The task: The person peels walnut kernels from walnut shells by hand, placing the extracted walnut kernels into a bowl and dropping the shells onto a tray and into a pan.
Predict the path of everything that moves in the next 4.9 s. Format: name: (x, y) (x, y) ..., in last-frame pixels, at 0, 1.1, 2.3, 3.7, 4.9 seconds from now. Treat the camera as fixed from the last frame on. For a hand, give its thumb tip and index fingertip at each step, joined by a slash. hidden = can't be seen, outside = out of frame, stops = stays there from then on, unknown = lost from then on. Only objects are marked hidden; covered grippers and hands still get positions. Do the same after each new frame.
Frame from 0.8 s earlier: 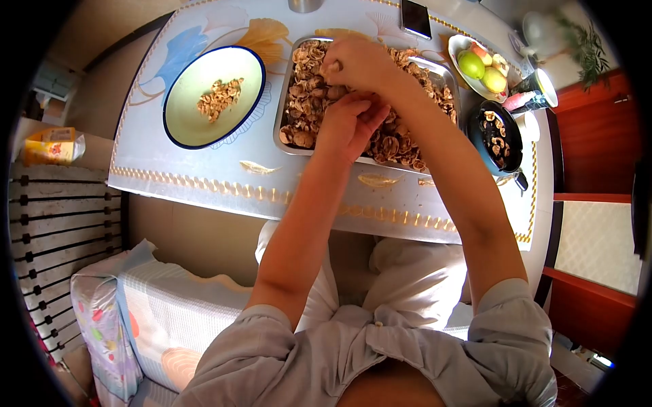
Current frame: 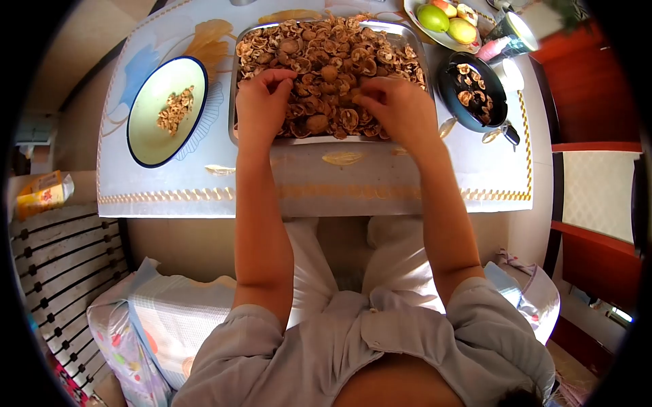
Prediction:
cracked walnut: (346, 119) (346, 119) (348, 118) (365, 83) (362, 87)
small walnut shell fragment: (356, 94) (436, 67) hidden hidden hidden
left hand: (289, 83)/(290, 77) (342, 91)/(337, 81) (335, 94)/(335, 83) (365, 83)/(364, 82) (359, 79)/(362, 86)
right hand: (365, 99)/(368, 88) (441, 69)/(447, 70) (358, 127)/(356, 103) (375, 74)/(370, 77) (376, 75)/(359, 82)

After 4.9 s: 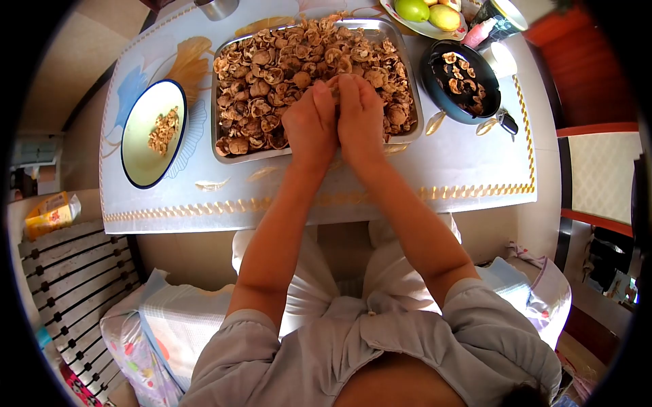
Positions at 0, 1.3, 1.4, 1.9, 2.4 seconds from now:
cracked walnut: (335, 90) (314, 84) (315, 80) (324, 72) (321, 77)
left hand: (323, 84)/(332, 89) (300, 76)/(324, 86) (299, 74)/(323, 80) (315, 79)/(323, 65) (311, 76)/(324, 66)
right hand: (344, 77)/(328, 86) (348, 64)/(337, 70) (336, 68)/(330, 72) (324, 80)/(330, 74) (327, 84)/(326, 70)

